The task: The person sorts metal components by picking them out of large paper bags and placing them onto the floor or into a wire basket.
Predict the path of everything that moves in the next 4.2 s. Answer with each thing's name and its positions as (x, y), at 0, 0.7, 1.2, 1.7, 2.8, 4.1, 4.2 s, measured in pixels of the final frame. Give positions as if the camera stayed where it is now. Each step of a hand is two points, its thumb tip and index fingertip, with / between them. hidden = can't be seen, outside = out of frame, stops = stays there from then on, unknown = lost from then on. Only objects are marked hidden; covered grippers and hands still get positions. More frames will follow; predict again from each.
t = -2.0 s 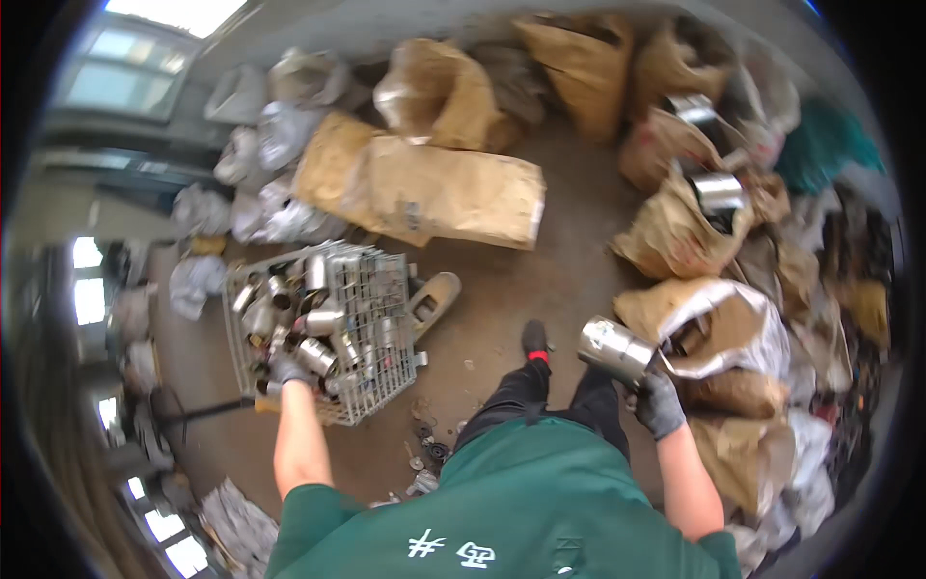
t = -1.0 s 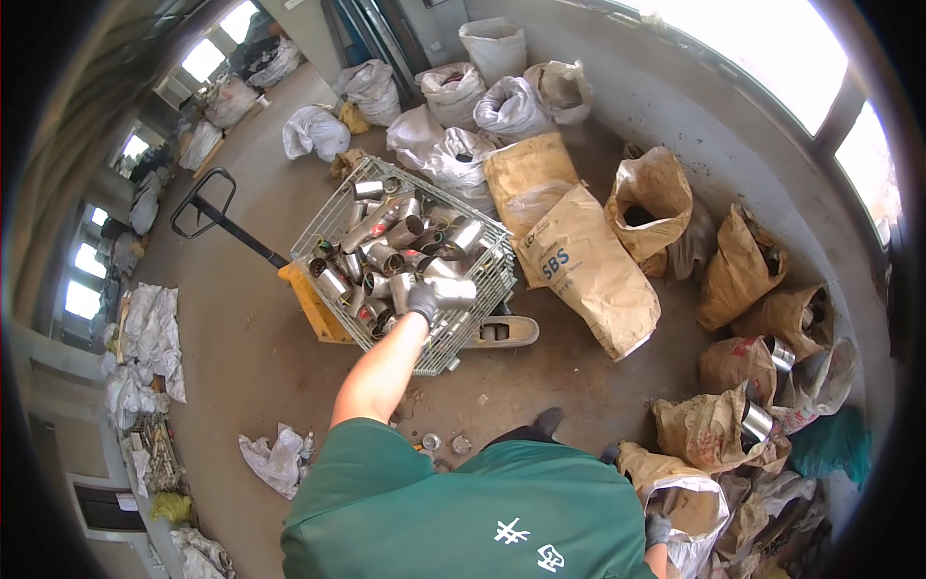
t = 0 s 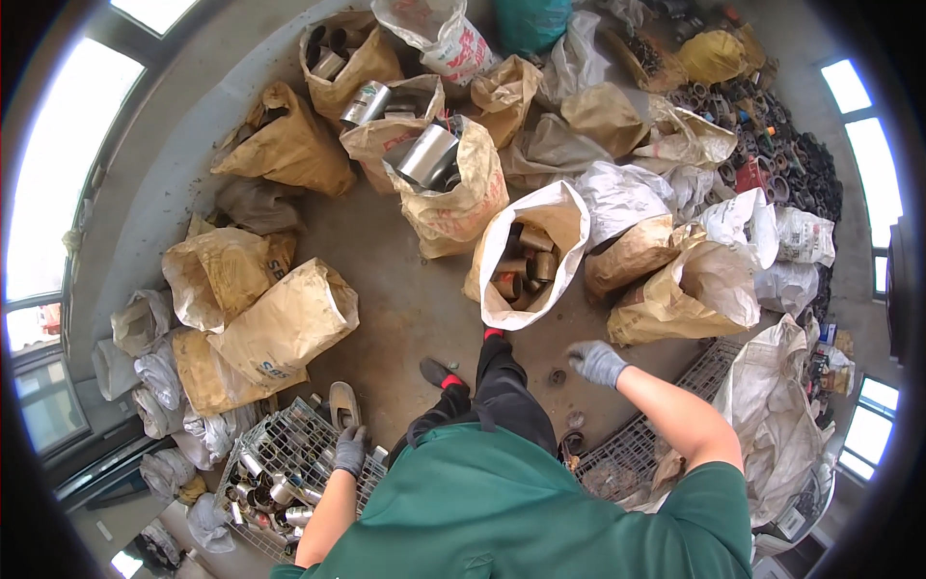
steel motor stator with green wires: hidden hidden (511, 276) (522, 288) (474, 328) (438, 376) (437, 381)
steel motor stator with coloured wires: hidden hidden hidden hidden hidden (513, 255) (497, 281)
left hand: (364, 427)/(367, 429) (415, 434)/(419, 436) (413, 418)/(418, 423) (453, 359)/(454, 354) (459, 349)/(459, 333) (423, 390)/(431, 385) (423, 392)/(430, 387)
right hand: (571, 361)/(567, 353) (512, 282)/(514, 287) (502, 283)/(506, 285) (553, 292)/(537, 292) (504, 321)/(505, 323) (519, 268)/(522, 266) (508, 302)/(507, 295)

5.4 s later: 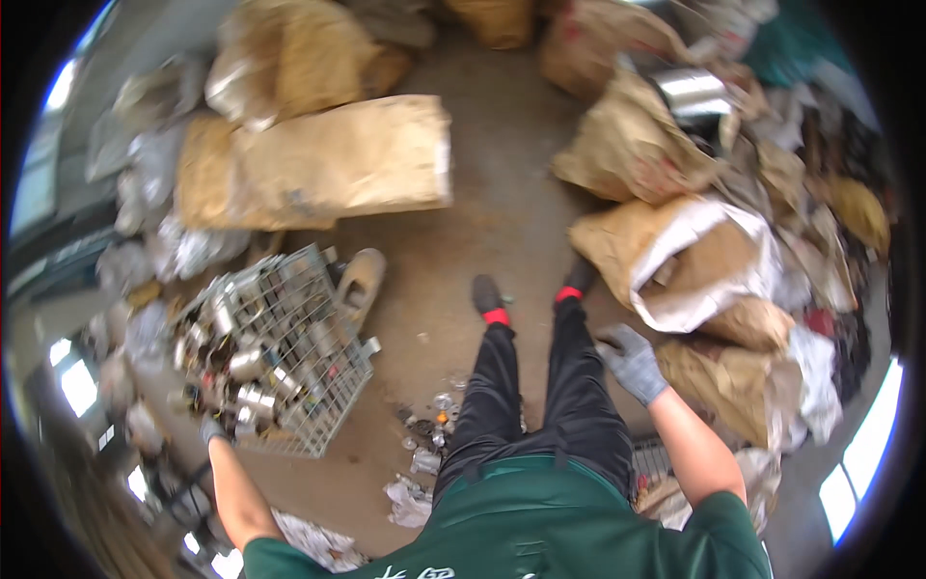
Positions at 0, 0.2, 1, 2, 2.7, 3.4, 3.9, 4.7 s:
steel motor stator with yellow wire: hidden hidden hidden (670, 307) (618, 323) (589, 335) (577, 332) (277, 398)
left hand: (209, 397)/(218, 403) (315, 360)/(316, 358) (526, 374)/(522, 375) (626, 353)/(621, 310) (628, 354)/(612, 302) (610, 364)/(581, 316) (601, 361)/(563, 313) (265, 395)/(272, 382)
right hand: (602, 346)/(601, 335) (651, 311)/(650, 306) (604, 241)/(611, 241) (678, 309)/(668, 305) (686, 264)/(689, 263) (650, 239)/(654, 233) (651, 244)/(654, 235) (663, 358)/(665, 344)

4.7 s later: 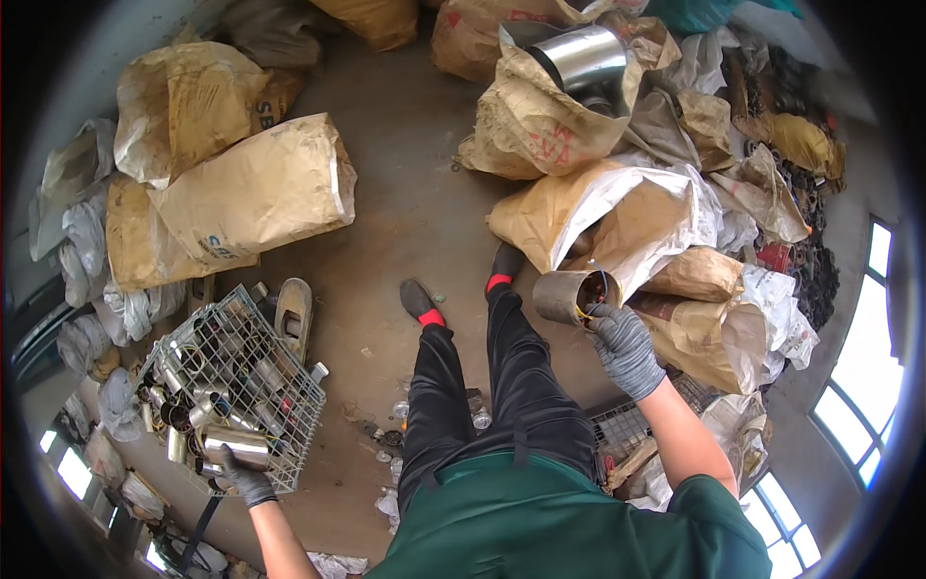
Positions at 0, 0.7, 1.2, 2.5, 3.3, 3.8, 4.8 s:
brown paper sack with white lining: (608, 220) (608, 220) (608, 220) (608, 220) (551, 298) (440, 242) (460, 227)
steel motor stator with copper windings: (574, 298) (371, 418) (349, 436) hidden hidden hidden hidden
left hand: (223, 447)/(228, 432) (400, 461)/(352, 391) (392, 458)/(345, 410) (526, 306)/(502, 292) (474, 377)/(472, 370) (345, 206)/(352, 203) (435, 326)/(427, 320)
right hand: (593, 335)/(591, 321) (397, 449)/(387, 441) (370, 448)/(340, 444) (668, 234)/(669, 238) (626, 306)/(624, 283) (549, 239)/(553, 231) (539, 284)/(537, 274)

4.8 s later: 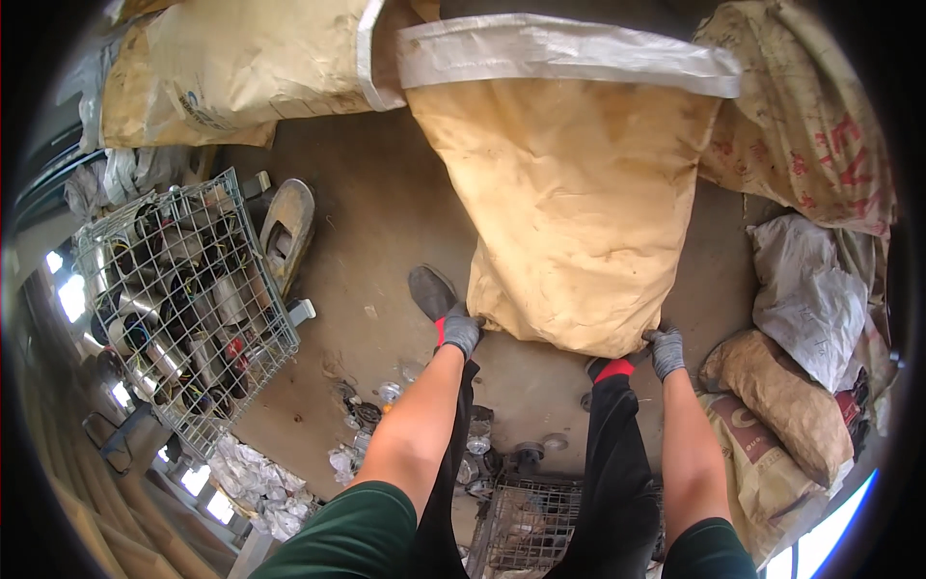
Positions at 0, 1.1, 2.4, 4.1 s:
brown paper sack with white lining: (567, 195) (557, 273) outside hidden
left hand: (473, 318)/(466, 304) (362, 338)/(372, 323) (239, 444)/(269, 443) unknown
right hand: (639, 329)/(642, 313) (792, 422)/(794, 378) unknown

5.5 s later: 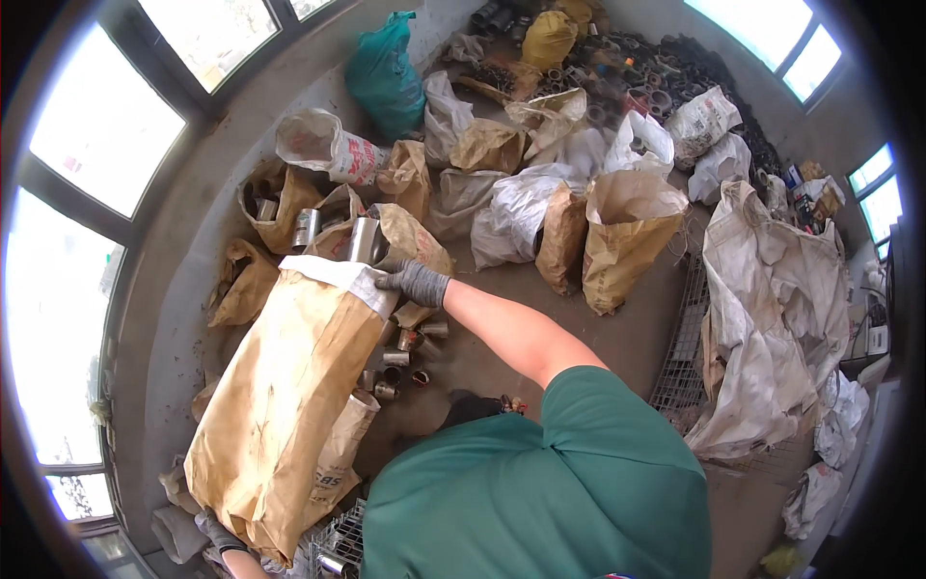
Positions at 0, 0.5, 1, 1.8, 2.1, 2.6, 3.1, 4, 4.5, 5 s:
brown paper sack with white lining: (287, 405) (283, 495) outside (248, 573) (257, 557) stops
brown paper sack printed SBS: (340, 441) (340, 441) (340, 441) (340, 441) (340, 441) (326, 453) (274, 494) (154, 504) (178, 555) outside
left hand: (187, 502)/(195, 502) (236, 578)/(240, 567) unknown
right hand: (378, 284)/(370, 275) (361, 327)/(362, 325) (382, 341)/(386, 337) (343, 405)/(349, 400) (340, 398)/(347, 381) (354, 391)/(356, 385) (285, 462)/(255, 442) (96, 444)/(89, 437) (120, 431)/(120, 437) (204, 520)/(207, 523)

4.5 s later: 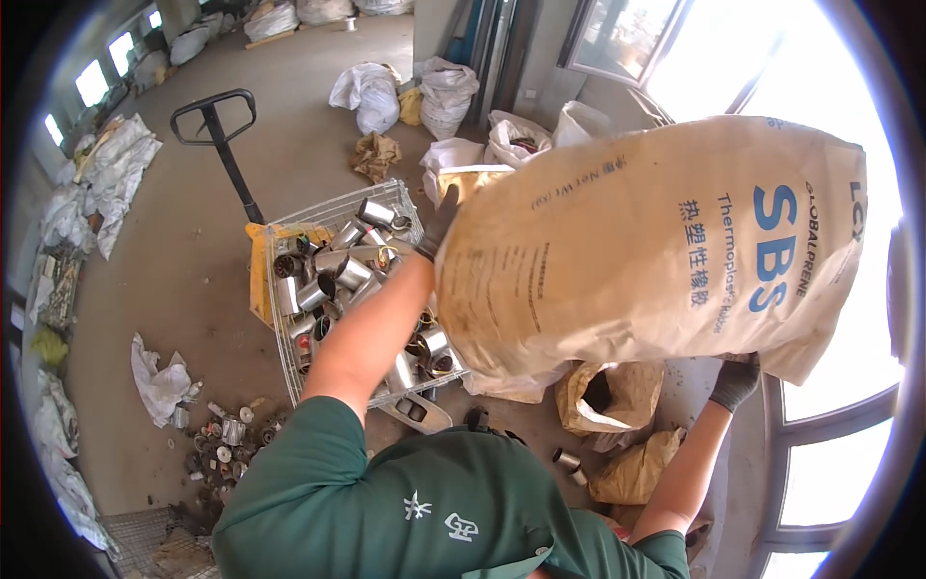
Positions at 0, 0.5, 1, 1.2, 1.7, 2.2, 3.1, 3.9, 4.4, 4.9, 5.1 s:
brown paper sack printed SBS: (648, 253) (466, 204) (386, 333) (391, 354) (390, 369) (378, 380) (388, 378) (385, 219) (489, 188) (503, 226) (521, 231)
left hand: (468, 194)/(498, 199) (317, 203)/(326, 186) (277, 414)/(275, 413) (297, 441)/(291, 438) (280, 327)/(284, 340) (257, 328)/(248, 328) (323, 422)/(293, 422) (311, 402)/(303, 402) (466, 314)/(452, 287) (438, 283)/(424, 281) (458, 271)/(441, 277)
right hand: (755, 353)/(751, 335) (619, 291)/(614, 283) (519, 337)/(526, 324) (530, 365)/(532, 364) (502, 304)/(514, 293) (468, 329)/(476, 310) (499, 325)/(501, 317) (523, 168)/(523, 169) (575, 210)/(587, 208) (552, 251)/(548, 261) (579, 286)/(582, 293)

